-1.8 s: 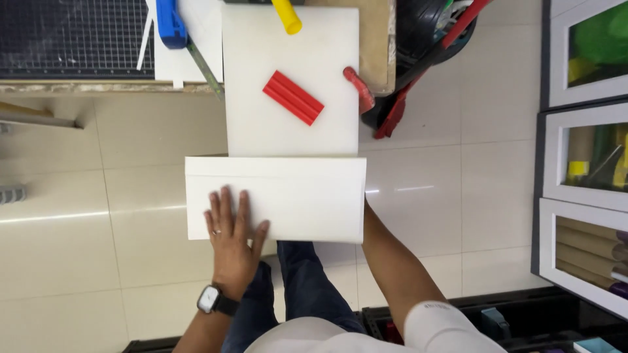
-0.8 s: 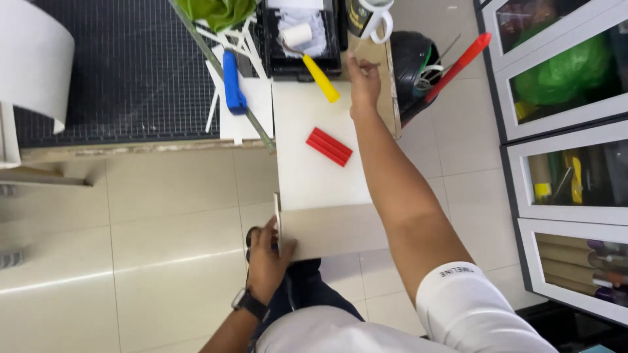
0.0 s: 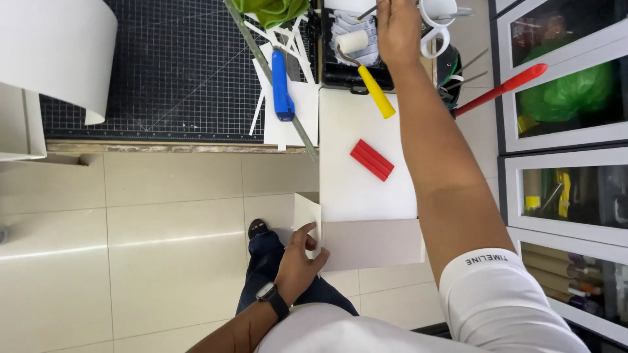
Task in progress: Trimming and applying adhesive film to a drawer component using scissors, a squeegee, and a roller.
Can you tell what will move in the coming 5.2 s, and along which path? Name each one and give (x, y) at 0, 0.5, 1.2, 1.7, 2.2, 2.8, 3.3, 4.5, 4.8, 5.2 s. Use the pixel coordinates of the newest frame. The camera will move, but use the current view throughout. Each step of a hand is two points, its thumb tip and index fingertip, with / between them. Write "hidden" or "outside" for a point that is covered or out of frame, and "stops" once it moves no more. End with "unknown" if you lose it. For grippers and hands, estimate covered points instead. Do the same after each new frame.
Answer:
white and beige cardboard drawer box: (361, 240) (360, 234) (364, 240) (365, 239) (362, 243) (347, 240) (321, 224) (351, 239) (329, 247) (351, 250)
thin dark glue brush: (375, 9) (398, 80) (437, 197) (380, 258) (420, 114) (408, 98) (402, 89) (402, 89) hidden hidden
black-handled scissors: hidden hidden hidden hidden hidden hidden hidden (315, 52) (376, 109) (415, 332)
left hand: (325, 254)/(314, 226) (324, 244)/(313, 225) (325, 243)/(314, 230) (322, 241)/(314, 231) (320, 248)/(314, 236) (324, 250)/(311, 238) (320, 253)/(306, 237) (307, 250)/(328, 239) (312, 254)/(324, 246) (347, 249)/(352, 237)
right hand: outside/(385, 5) (379, 46)/(375, 52) (440, 194)/(429, 190) (377, 258)/(368, 254) (410, 108)/(405, 105) (382, 60)/(375, 34) (312, 44)/(315, 35) (311, 83)/(314, 69) (365, 127)/(383, 137) outside/(409, 352)

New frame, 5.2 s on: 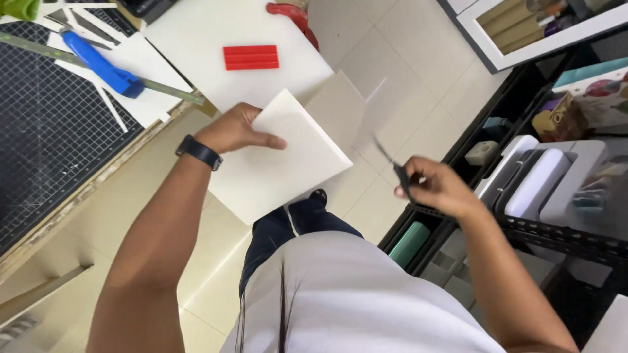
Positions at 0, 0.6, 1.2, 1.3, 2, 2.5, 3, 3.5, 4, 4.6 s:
white and beige cardboard drawer box: (289, 147) (305, 150) (305, 149) (306, 150) (308, 148) (307, 148) (307, 147) (305, 149) (295, 185) (295, 183)
black-handled scissors: (394, 165) (374, 185) (372, 183) (372, 184) (373, 184) (371, 184) (374, 182) (426, 137) (379, 99) (344, 103)
left hand: (284, 150)/(282, 137) (298, 150)/(293, 135) (301, 150)/(294, 135) (301, 149)/(294, 135) (303, 147)/(296, 135) (303, 147)/(298, 133) (303, 147)/(297, 133) (301, 154)/(299, 146) (325, 180)/(322, 168) (310, 186)/(309, 174)
right hand: (397, 190)/(401, 182) (382, 208)/(391, 202) (380, 206)/(388, 203) (380, 207)/(388, 203) (380, 207)/(388, 205) (379, 207)/(387, 205) (383, 203)/(392, 204) (448, 160)/(449, 149) (413, 96)/(410, 58) (370, 89)/(356, 69)

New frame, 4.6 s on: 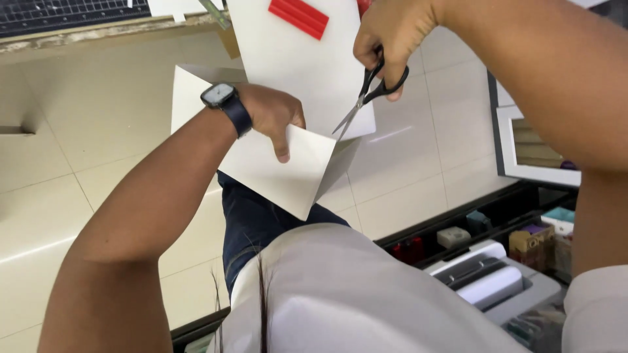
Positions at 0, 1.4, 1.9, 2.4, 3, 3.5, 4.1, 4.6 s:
white and beige cardboard drawer box: (270, 152) (264, 151) (259, 154) (258, 153) (258, 152) (258, 152) (282, 166) (274, 168)
black-handled scissors: (362, 100) (354, 113) (349, 118) (346, 121) (342, 124) (342, 124) outside hidden
left hand: (282, 162)/(289, 151) (286, 162)/(295, 149) (282, 164)/(292, 149) (280, 164)/(292, 144) (281, 162)/(291, 147) (281, 163)/(290, 150) (276, 169)/(284, 159) (266, 168)/(274, 156)
right hand: (394, 100)/(391, 73) (383, 110)/(382, 83) (378, 113)/(378, 85) (373, 117)/(371, 88) (370, 119)/(369, 91) (370, 118)/(369, 91) (327, 11)/outside unknown

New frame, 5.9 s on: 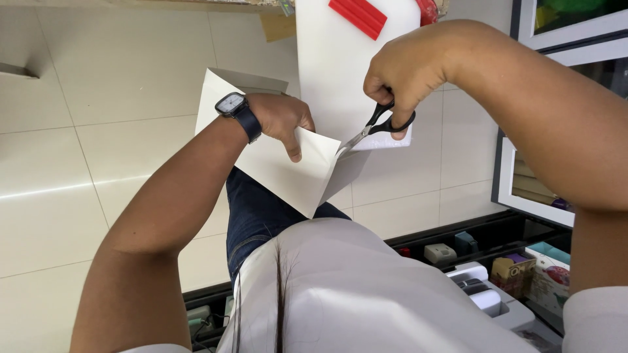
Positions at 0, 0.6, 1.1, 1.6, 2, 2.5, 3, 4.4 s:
black-handled scissors: (369, 129) (359, 132) (356, 129) stops
right hand: (398, 139)/(403, 104) (387, 140)/(390, 102) (385, 135)/(388, 100) (385, 136)/(387, 101) stops

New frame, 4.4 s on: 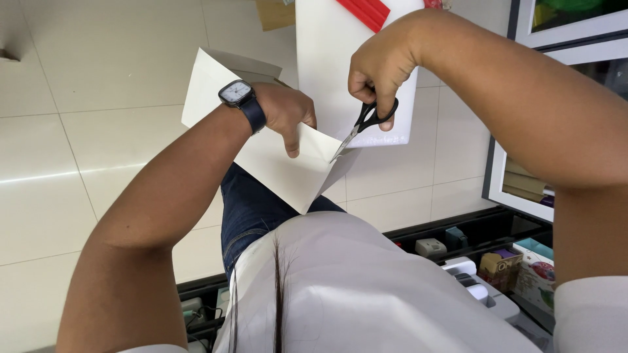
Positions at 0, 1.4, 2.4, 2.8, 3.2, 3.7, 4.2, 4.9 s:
white and beige cardboard drawer box: (271, 144) (291, 158) (322, 169) (360, 141) (359, 117) (359, 116) (354, 112) (349, 113)
black-handled scissors: (356, 128) outside outside stops
left hand: (290, 157)/(298, 147) (293, 161)/(301, 151) (299, 163)/(304, 145) (295, 130)/(293, 106) (306, 103)/(294, 83) (312, 116)/(302, 96) (318, 127)/(299, 101) (304, 115)/(293, 100)
right hand: (386, 129)/(387, 97) outside (391, 158)/(382, 161) (421, 141)/(422, 140) (410, 114)/(415, 116) outside outside unknown

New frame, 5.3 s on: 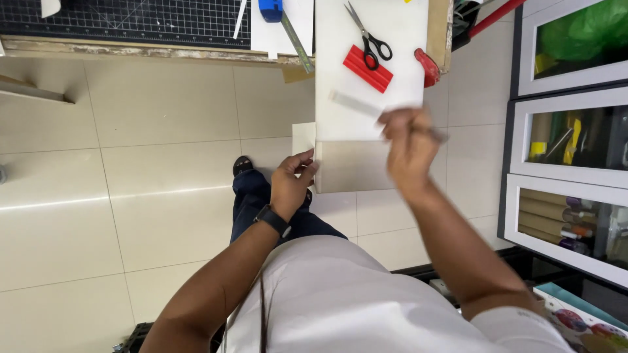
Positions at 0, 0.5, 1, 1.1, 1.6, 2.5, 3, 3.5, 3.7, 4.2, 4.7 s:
thin dark glue brush: (389, 117) (349, 174) (346, 172) (348, 171) (346, 172) (348, 208) (347, 213) (348, 166) (348, 164) (376, 143) hidden
right hand: (403, 111)/(390, 120) (337, 173)/(340, 177) (341, 165)/(343, 172) (341, 164)/(343, 173) (340, 165)/(341, 175) (338, 207)/(344, 216) (338, 205)/(343, 214) (340, 157)/(342, 165) (339, 158)/(342, 166) (372, 136)/(366, 144) outside

